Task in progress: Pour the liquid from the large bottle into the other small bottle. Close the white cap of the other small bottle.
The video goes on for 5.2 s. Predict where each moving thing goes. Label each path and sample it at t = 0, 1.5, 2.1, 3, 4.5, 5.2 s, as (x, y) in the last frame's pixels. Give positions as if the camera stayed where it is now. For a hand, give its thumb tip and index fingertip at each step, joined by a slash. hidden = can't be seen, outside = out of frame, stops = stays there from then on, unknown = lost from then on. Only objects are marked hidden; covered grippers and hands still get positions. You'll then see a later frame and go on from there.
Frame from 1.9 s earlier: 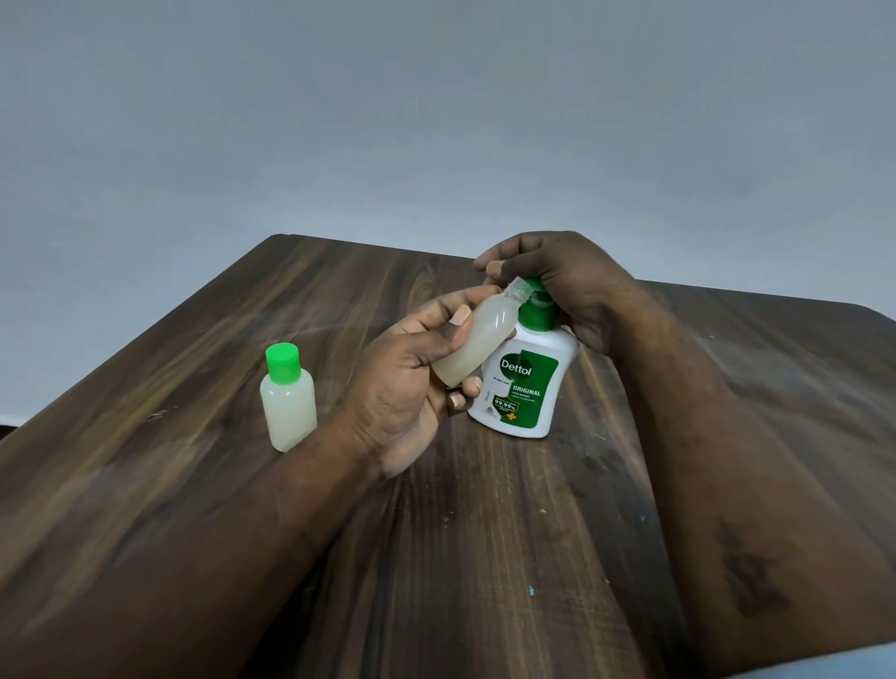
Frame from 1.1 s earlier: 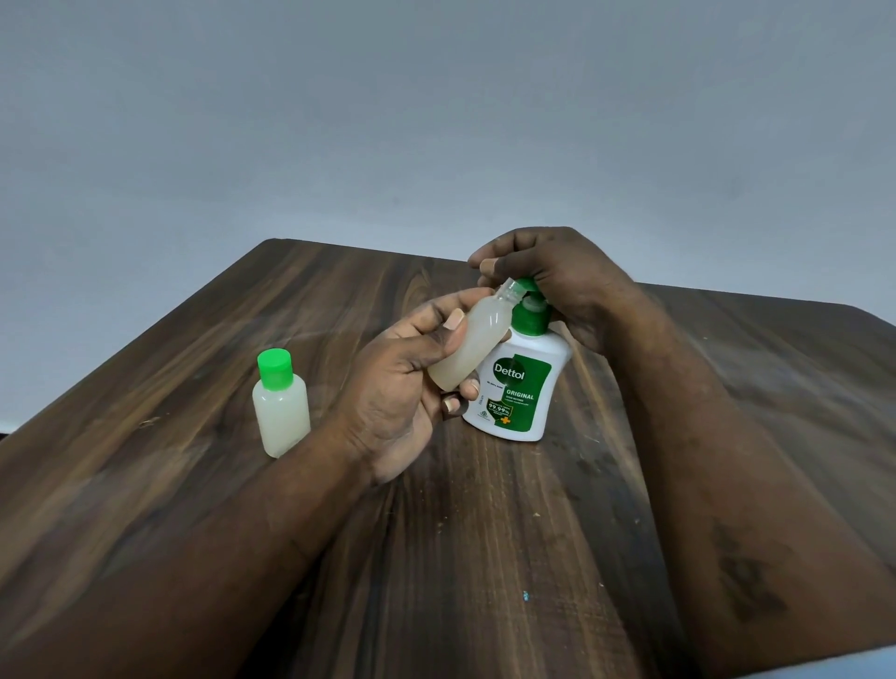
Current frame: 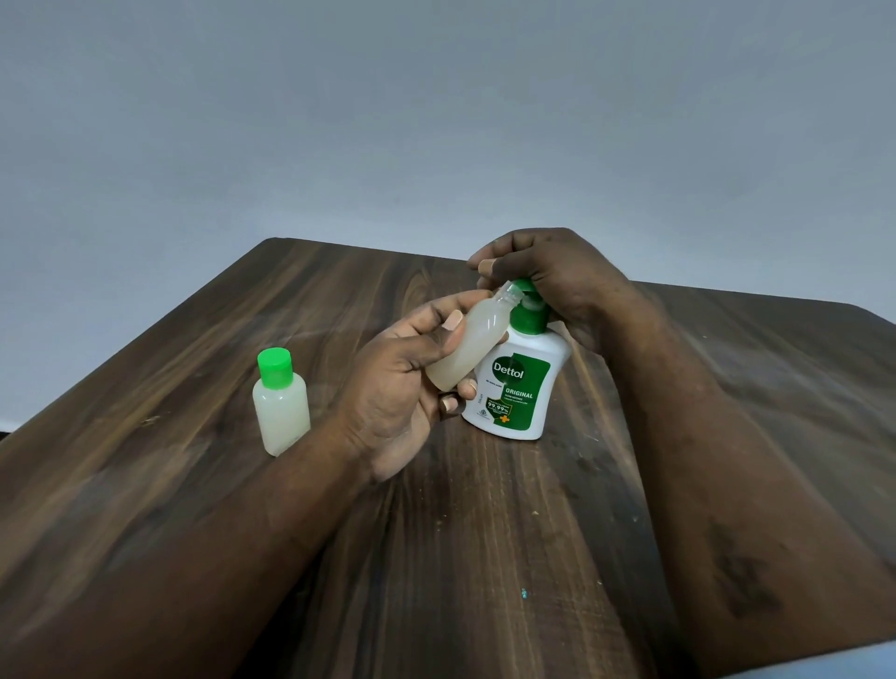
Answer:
small clear oval bottle: (475, 339) (473, 341) (474, 337) (468, 352) (334, 459) (327, 449)
small white cap: hidden hidden hidden hidden (363, 431) (385, 432)
left hand: (459, 323)/(488, 307) (460, 325)/(488, 309) (457, 328)/(481, 309) (478, 359)/(484, 326) (342, 457)/(333, 409) (335, 447)/(314, 397)
right hand: (491, 277)/(477, 272) (488, 272)/(477, 267) (494, 265)/(480, 267) (488, 227)/(485, 256) (442, 399)/(449, 394) (381, 435)/(383, 426)

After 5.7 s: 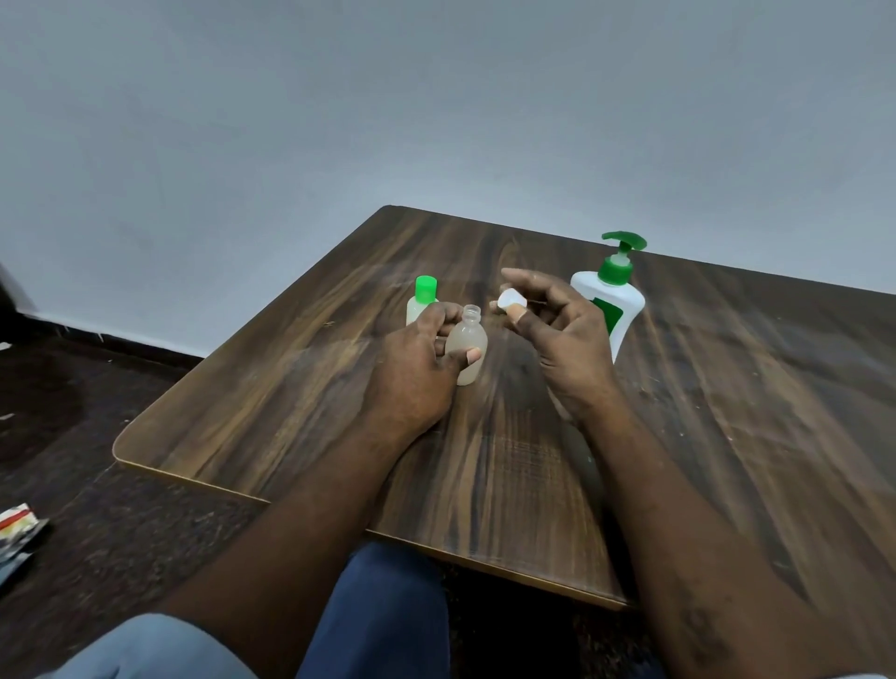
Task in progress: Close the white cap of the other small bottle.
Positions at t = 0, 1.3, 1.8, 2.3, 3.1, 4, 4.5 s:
small white cap: (511, 300) (489, 312) stops
left hand: (471, 348)/(464, 313) (488, 355)/(482, 325) (490, 354)/(479, 320) (485, 352)/(480, 320) (486, 348)/(479, 315) (485, 348)/(479, 312) (478, 342)/(472, 306)
right hand: (508, 311)/(509, 282) (483, 320)/(495, 306) (494, 324)/(493, 311) (485, 320)/(494, 309) (481, 319)/(492, 308) (484, 325)/(493, 306) (478, 319)/(494, 303)

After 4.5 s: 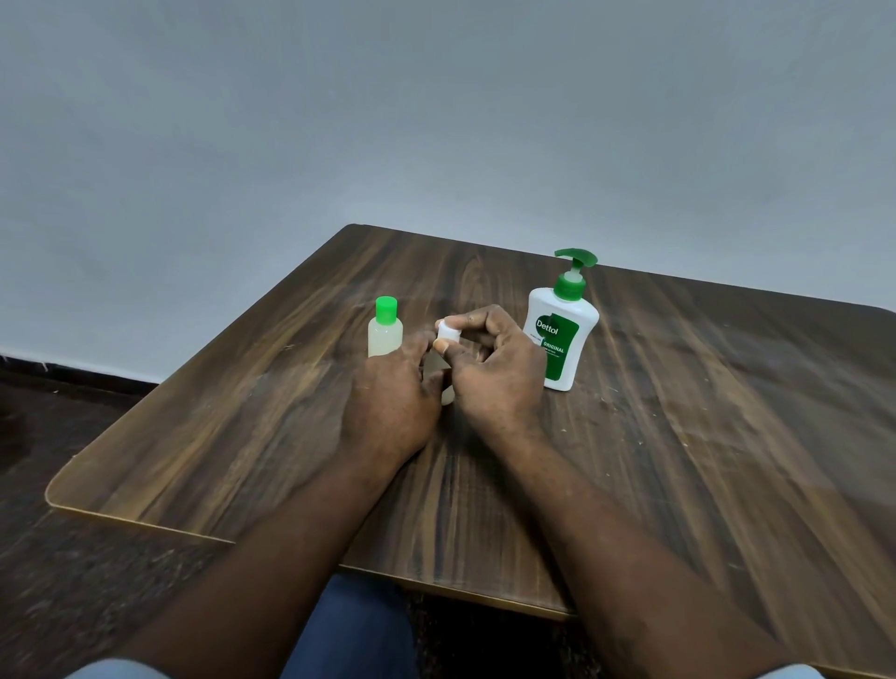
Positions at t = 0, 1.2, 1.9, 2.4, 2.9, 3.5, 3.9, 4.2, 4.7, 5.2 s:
small clear oval bottle: (441, 372) (463, 359) (459, 338) stops
small white cap: (448, 330) (469, 321) (465, 303) stops
small bottle with green cap: (385, 332) (393, 332) (408, 327) (412, 326) stops
left hand: (440, 361)/(433, 325) (428, 344)/(386, 319) (437, 332)/(405, 297) (435, 311)/(409, 296) (440, 340)/(410, 299) (442, 340)/(414, 300) (441, 340)/(412, 297) (429, 348)/(390, 278) (499, 362)/(486, 331) (509, 386)/(505, 357)
right hand: (439, 338)/(453, 321) (445, 354)/(465, 323) (444, 338)/(466, 314) (443, 337)/(465, 314) (444, 339)/(467, 319) (446, 338)/(464, 317) (445, 340)/(468, 309) (453, 341)/(484, 300) (541, 338)/(575, 324) (545, 341)/(604, 286)

